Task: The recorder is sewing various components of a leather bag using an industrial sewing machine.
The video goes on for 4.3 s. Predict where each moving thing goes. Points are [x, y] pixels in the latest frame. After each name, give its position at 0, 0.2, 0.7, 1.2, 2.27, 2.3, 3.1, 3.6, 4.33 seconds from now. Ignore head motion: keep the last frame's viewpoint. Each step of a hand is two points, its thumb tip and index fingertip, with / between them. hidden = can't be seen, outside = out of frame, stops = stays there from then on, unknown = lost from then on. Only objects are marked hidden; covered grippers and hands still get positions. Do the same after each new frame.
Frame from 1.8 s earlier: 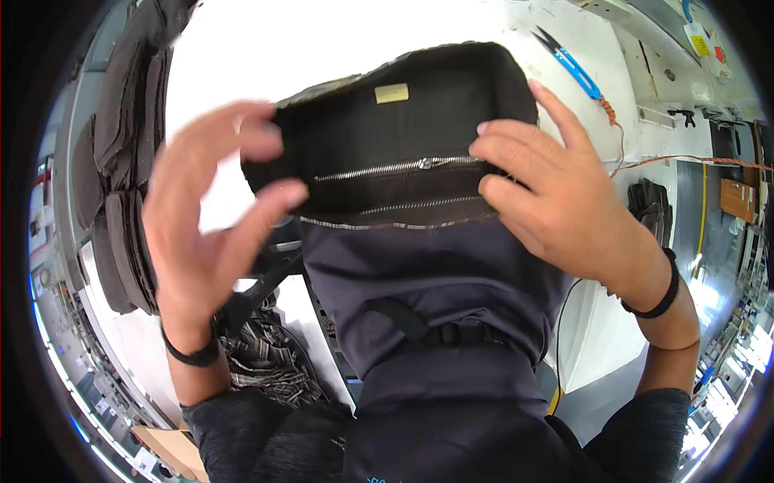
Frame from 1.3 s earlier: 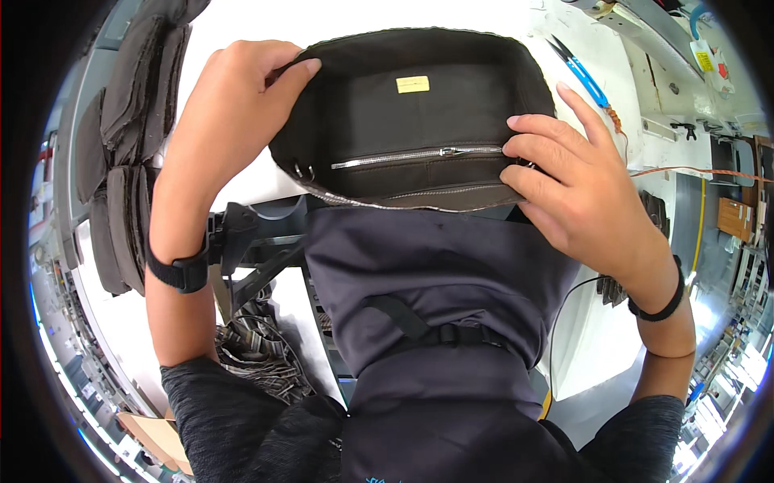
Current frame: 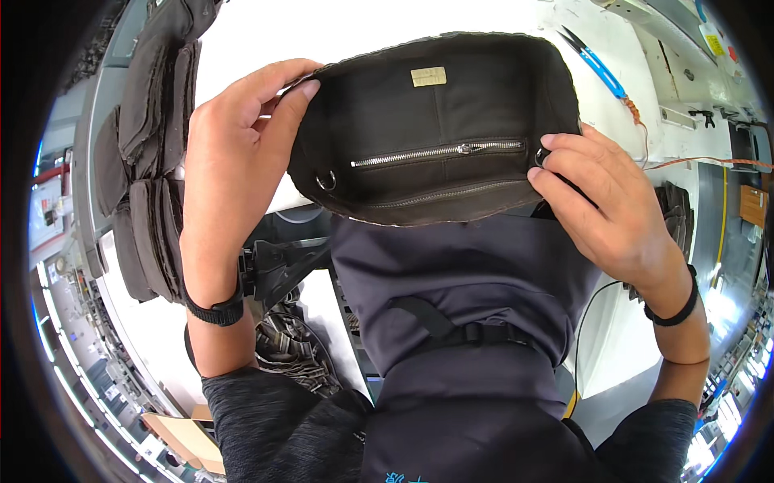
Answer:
open plaid bag body with dark lining and zipper: [433, 128] [427, 121] [430, 119] [430, 119] [430, 119] [430, 119] [430, 119] [441, 59] hidden
plaid bag panel with white brand label: [148, 94] [148, 94] [148, 94] [144, 84] [409, 473] [406, 468] [508, 318] [427, 162] [420, 127]
left hand: [309, 90]/[310, 74] [303, 89]/[306, 70] [203, 125]/[196, 105] [157, 100]/[143, 98] [358, 455]/[377, 456] [363, 453]/[384, 453] [349, 186]/[332, 111] [371, 112]/[371, 95] [371, 67]/[360, 64]
right hand: [562, 204]/[552, 178] [558, 201]/[546, 172] [574, 261]/[574, 227] outside outside outside [574, 294]/[565, 272] [485, 94]/[483, 79] [459, 58]/[476, 52]

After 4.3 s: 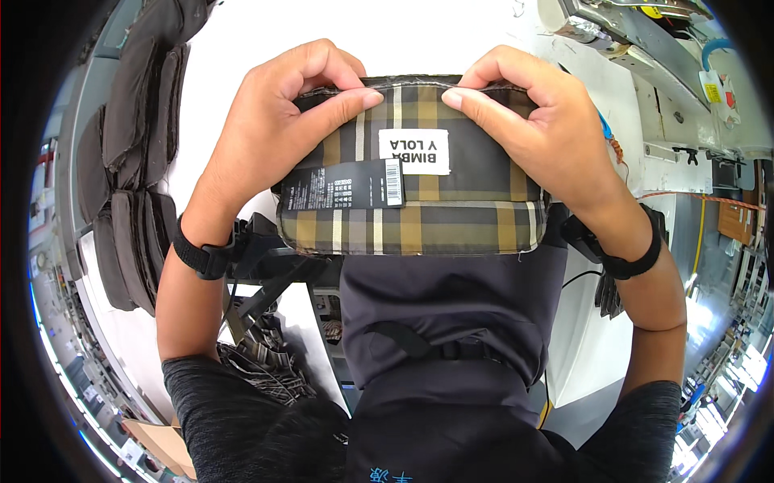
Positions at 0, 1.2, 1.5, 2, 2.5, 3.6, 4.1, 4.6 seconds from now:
open plaid bag body with dark lining and zipper: hidden hidden hidden hidden hidden [515, 64] [515, 110] [517, 133]
plaid bag panel with white brand label: [411, 169] [423, 163] [421, 163] [423, 174] [535, 88] outside [658, 76] [672, 88]
left hand: [366, 101]/[355, 97] [382, 94]/[359, 90] [382, 94]/[362, 91] [387, 79]/[388, 73] outside outside [542, 74]/[595, 61] [528, 105]/[585, 87]
right hand: [456, 101]/[473, 94] [477, 99]/[496, 99] [476, 100]/[494, 97] [476, 107]/[481, 122] [598, 56]/[565, 59] [589, 29]/[552, 37] [569, 116]/[573, 72] [548, 138]/[543, 75]

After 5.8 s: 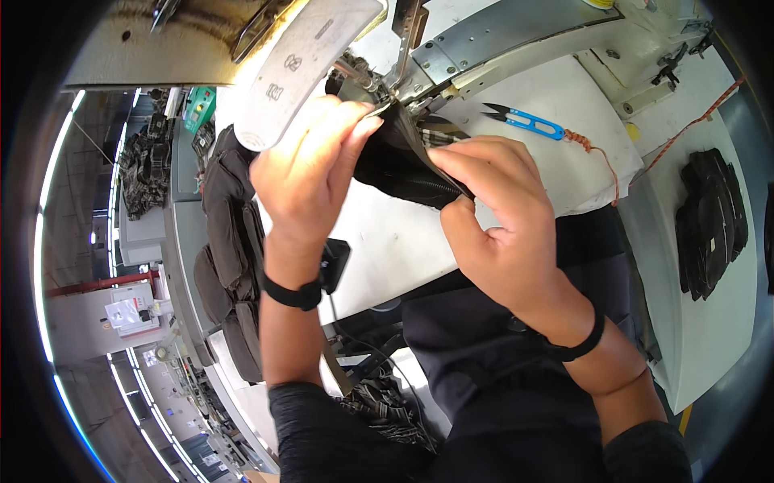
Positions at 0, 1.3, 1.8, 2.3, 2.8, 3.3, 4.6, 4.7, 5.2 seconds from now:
open plaid bag body with dark lining and zipper: [405, 169] [389, 168] [414, 162] [313, 258] [410, 217] [405, 234] [417, 239] [414, 239] [442, 200]
plaid bag panel with white brand label: [353, 103] [344, 88] [290, 164] [301, 178] [343, 160] [356, 140] [347, 155] [342, 155] [337, 191]
left hand: [369, 119]/[358, 106] [370, 135]/[378, 114] [397, 128]/[388, 117] [401, 149]/[389, 134] [396, 171]/[389, 149] [397, 168]/[387, 149] [401, 166]/[388, 140] [401, 166]/[388, 141] [411, 178]/[404, 165]
right hand: [471, 186]/[440, 150] [412, 158]/[404, 137] [420, 156]/[406, 136] [422, 150]/[406, 119] [434, 188]/[419, 149] [434, 187]/[424, 147] [430, 193]/[425, 154] [429, 193]/[423, 153] [436, 196]/[428, 156]

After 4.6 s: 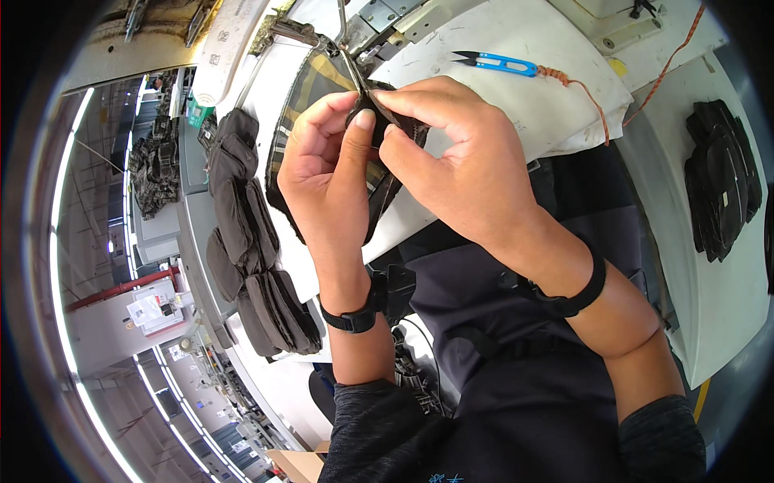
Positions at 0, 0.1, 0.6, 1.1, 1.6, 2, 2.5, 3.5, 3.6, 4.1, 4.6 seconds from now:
open plaid bag body with dark lining and zipper: [385, 181] [382, 181] [403, 139] [401, 150] [386, 119] [375, 115] [363, 127] [340, 158] [337, 161] [340, 166] [347, 173]
plaid bag panel with white brand label: [308, 109] [305, 109] [301, 141] [286, 167] [264, 166] [260, 153] [264, 148] [284, 67] [296, 64] [307, 54] [294, 62]
left hand: [363, 113]/[349, 92] [364, 113]/[350, 93] [372, 121]/[361, 110] [380, 147]/[370, 104] [366, 125]/[352, 78] [351, 111]/[343, 69] [324, 110]/[322, 89] [310, 109]/[315, 73] [303, 114]/[321, 75] [306, 109]/[340, 75] [329, 93]/[337, 66]
right hand: [388, 132]/[382, 97] [387, 132]/[380, 97] [395, 134]/[385, 99] [405, 140]/[386, 112] [386, 105]/[368, 83] [376, 80]/[368, 71] [361, 83]/[362, 77] [379, 112]/[362, 78] [381, 118]/[366, 83] [390, 117]/[376, 85] [376, 83]/[369, 73]

